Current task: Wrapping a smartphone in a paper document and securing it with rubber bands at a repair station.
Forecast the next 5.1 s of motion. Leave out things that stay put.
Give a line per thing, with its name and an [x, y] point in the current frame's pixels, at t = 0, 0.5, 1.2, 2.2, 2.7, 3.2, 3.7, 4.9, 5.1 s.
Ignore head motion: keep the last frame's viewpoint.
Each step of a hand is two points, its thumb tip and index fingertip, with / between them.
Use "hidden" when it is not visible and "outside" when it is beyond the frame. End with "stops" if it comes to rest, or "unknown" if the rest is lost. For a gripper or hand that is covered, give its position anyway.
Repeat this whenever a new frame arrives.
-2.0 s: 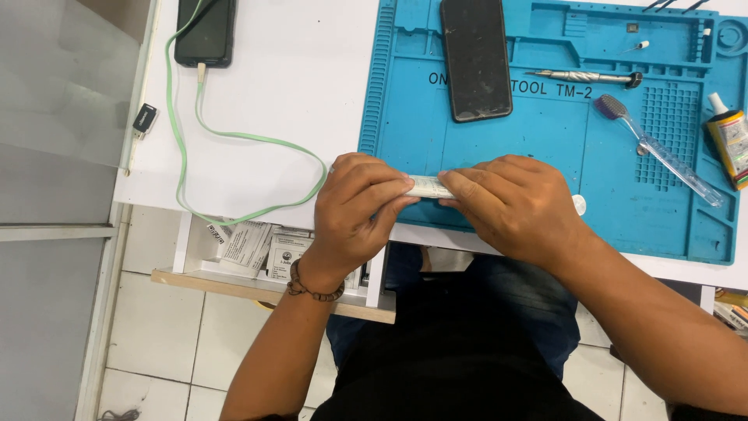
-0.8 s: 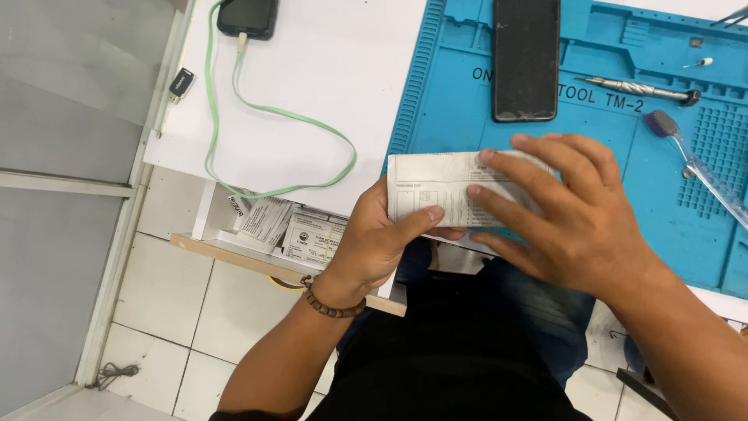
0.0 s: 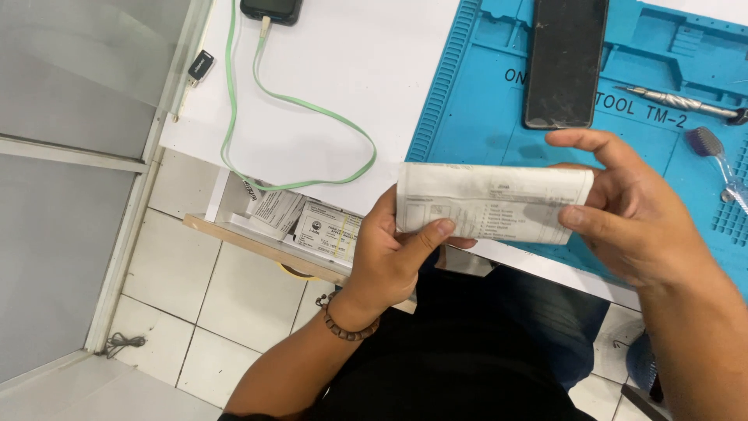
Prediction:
phone wrapped in folded printed paper: [491, 202] [540, 181] [527, 193] [547, 177] [505, 228] [526, 165] [569, 133] [550, 160] [538, 191]
thin tan rubber band: hidden hidden hidden [360, 248] hidden hidden hidden hidden [597, 96]
left hand: [449, 225]/[443, 183] [392, 252]/[402, 251] [304, 191]/[297, 209] [323, 213]/[313, 224] [473, 194]/[478, 195] [498, 124]/[504, 142] [548, 89]/[568, 79] [506, 44]/[589, 96] [529, 49]/[586, 73]
right hand: [561, 215]/[550, 141] [546, 207]/[553, 169] [531, 218]/[537, 192] [572, 185]/[551, 157] [527, 216]/[496, 199] [550, 156]/[524, 139] [598, 124]/[571, 115] [579, 152]/[539, 133] [552, 172]/[516, 153]

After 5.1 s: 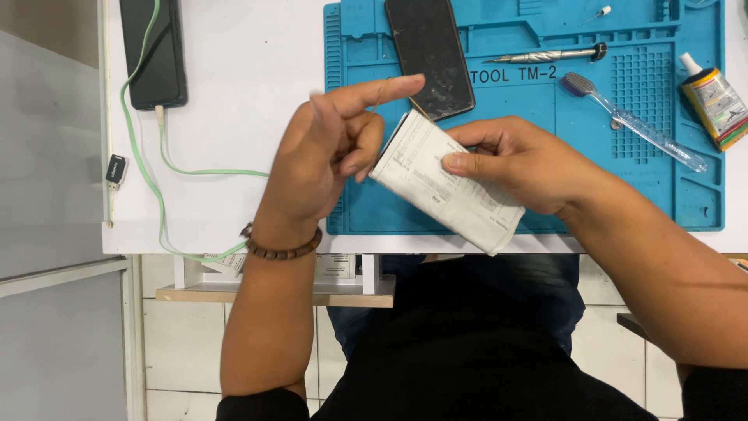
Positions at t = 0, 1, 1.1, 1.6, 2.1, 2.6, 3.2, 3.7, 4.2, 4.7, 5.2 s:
phone wrapped in folded printed paper: [444, 182] [418, 121] [419, 125] [419, 128] [421, 100] [503, 75] [473, 163] [514, 135] [476, 152] [326, 247] [284, 287]
thin tan rubber band: [418, 108] [466, 134] [462, 136] [444, 139] [446, 137] [464, 170] [497, 178] [460, 187] [476, 150] [336, 246] [302, 280]
left hand: [323, 101]/[416, 83] [405, 158]/[407, 178] [403, 161]/[409, 173] [414, 165]/[416, 174] [413, 174]/[410, 167] [337, 197]/[333, 232] [428, 303]/[450, 188] [345, 179]/[342, 204] [463, 265]/[432, 149] [307, 255]/[270, 215] [250, 311]/[259, 269]
right hand: [446, 164]/[416, 154] [505, 154]/[511, 99] [492, 165]/[491, 109] [459, 154]/[438, 147] [469, 149]/[449, 125] [534, 114]/[490, 95] [511, 170]/[492, 160] [554, 162]/[499, 148] [525, 164]/[508, 150] [384, 277]/[361, 235] [332, 294]/[314, 281]

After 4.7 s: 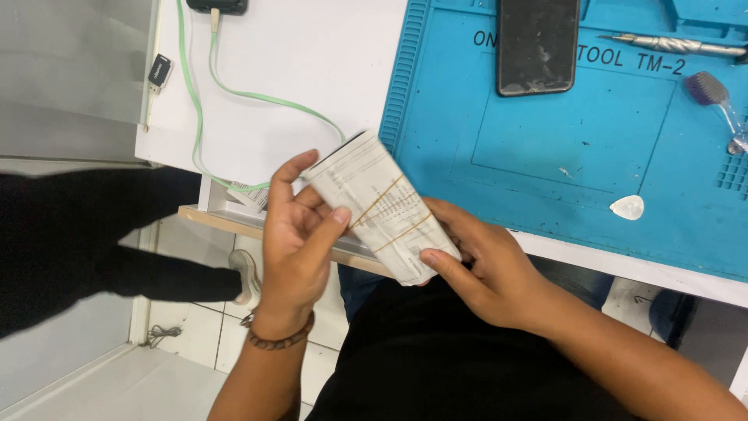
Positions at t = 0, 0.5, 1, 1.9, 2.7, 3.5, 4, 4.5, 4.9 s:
phone wrapped in folded printed paper: [381, 208] [315, 236] [320, 223] [379, 238] stops
folded printed paper form: [249, 195] [249, 195] [278, 191] [350, 180] [413, 132] [427, 159] [427, 173] [421, 184] [416, 189]
black smartphone with scuffed screen: [538, 35] [538, 35] [538, 35] [525, 23] [564, 22] [599, 145] [591, 204] [580, 207] [572, 212]
thin tan rubber band: [383, 208] [330, 233] [330, 224] [330, 241] hidden hidden hidden hidden hidden
left hand: [346, 210]/[315, 157] [271, 251]/[287, 211] [267, 202]/[256, 180] [294, 189]/[314, 164] [398, 157]/[395, 98] [391, 151]/[394, 143] [380, 166]/[386, 161] [375, 181]/[381, 166] [372, 189]/[373, 182]
right hand: [425, 253]/[407, 202] [357, 255]/[342, 237] [363, 250]/[346, 233] [490, 67]/outside [546, 87]/outside [609, 200]/[586, 109] [618, 236]/[560, 174] [595, 243]/[547, 173] [588, 252]/[548, 173]

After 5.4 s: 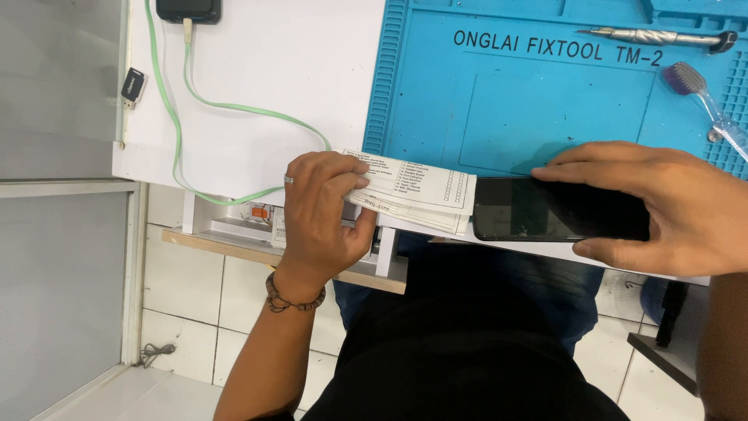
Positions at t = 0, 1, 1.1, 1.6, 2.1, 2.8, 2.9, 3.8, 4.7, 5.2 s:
folded printed paper form: [403, 193] [409, 185] [410, 183] [407, 182] [406, 180] [405, 177] [404, 175] [384, 171] [423, 137] [443, 135]
black smartphone with scuffed screen: [561, 209] [569, 207] [569, 214] [568, 219] [565, 221] [542, 196] [541, 193] [500, 194] [533, 186] [555, 191]
left hand: [359, 197]/[361, 184] [365, 187]/[370, 170] [366, 186]/[370, 170] [363, 185]/[370, 172] [364, 187]/[371, 176] [364, 188]/[373, 179] [364, 186]/[375, 179] [413, 176]/[422, 179] [382, 166]/[318, 100] [410, 128]/[350, 76]
right hand: [581, 249]/[537, 171] [588, 245]/[545, 175] [595, 249]/[548, 183] [596, 252]/[543, 184] [589, 257]/[537, 184] [558, 240]/[534, 159] [557, 238]/[541, 158] [508, 238]/[496, 144] [505, 215]/[539, 140] [499, 209]/[559, 148]

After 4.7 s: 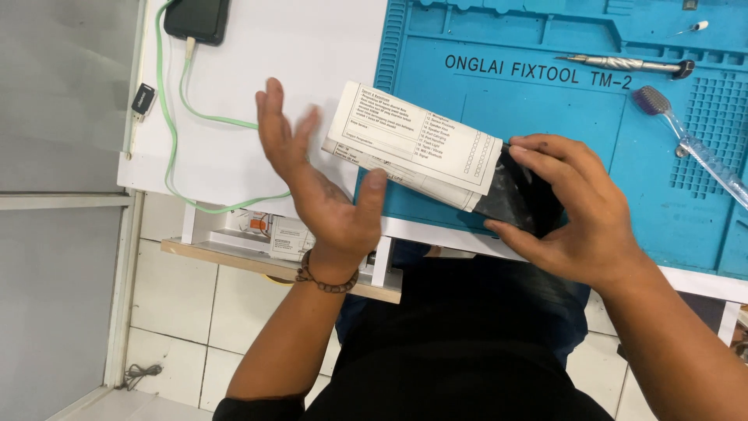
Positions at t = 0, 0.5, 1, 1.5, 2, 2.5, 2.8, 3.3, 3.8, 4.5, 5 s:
folded printed paper form: [413, 146] [431, 145] [464, 164] [472, 163] [483, 140] [480, 145] [482, 146] [480, 158] [461, 143] [464, 137] [485, 140]
black smartphone with scuffed screen: [514, 193] [533, 196] [578, 197] hidden hidden hidden hidden hidden hidden hidden hidden
left hand: [376, 171]/[318, 111] [402, 139]/[347, 94] [433, 161]/[377, 110] [439, 167]/[381, 116] [467, 188]/[443, 125] [471, 190]/[454, 147] [477, 191]/[455, 150] [470, 183]/[458, 141] [452, 174]/[437, 122] [456, 168]/[451, 136] [403, 215]/[392, 175]
right hand: [490, 220]/[517, 151] [484, 214]/[534, 156] [641, 213]/[659, 134] [530, 164]/[583, 88] [516, 183]/[537, 151] [521, 181]/[510, 155] [507, 186]/[511, 161] [507, 201]/[499, 144] [478, 192]/[491, 143] [476, 191]/[456, 153] [507, 165]/[504, 147]

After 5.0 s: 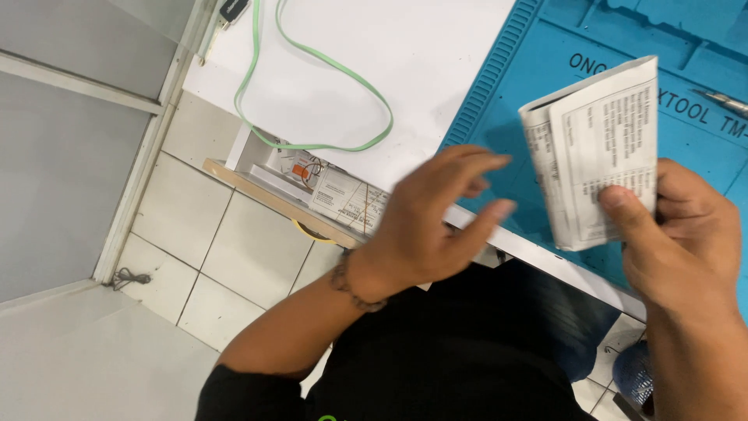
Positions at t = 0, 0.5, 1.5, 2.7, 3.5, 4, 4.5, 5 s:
folded printed paper form: [594, 154] [626, 166] [563, 161] outside [689, 153] [435, 229] [361, 228] [362, 237]
thin tan rubber band: hidden hidden hidden outside [697, 157] [432, 228] [356, 227] hidden
white drawer with wooden front: [311, 220] [311, 220] [311, 220] [311, 220] [311, 220] [325, 218] [307, 244] [305, 244]
left hand: [507, 207]/[506, 162] [293, 169]/[291, 176] [538, 159]/[536, 154] [636, 143]/[581, 168] [676, 204]/[688, 127] [320, 197]/[335, 190] [293, 206]/[307, 201] [345, 222]/[357, 203]
right hand: [610, 187]/[611, 167] [628, 198]/[624, 171] [595, 204]/[565, 170] outside [728, 176]/outside [457, 244]/[459, 203] [378, 244]/[373, 222] [375, 245]/[368, 212]

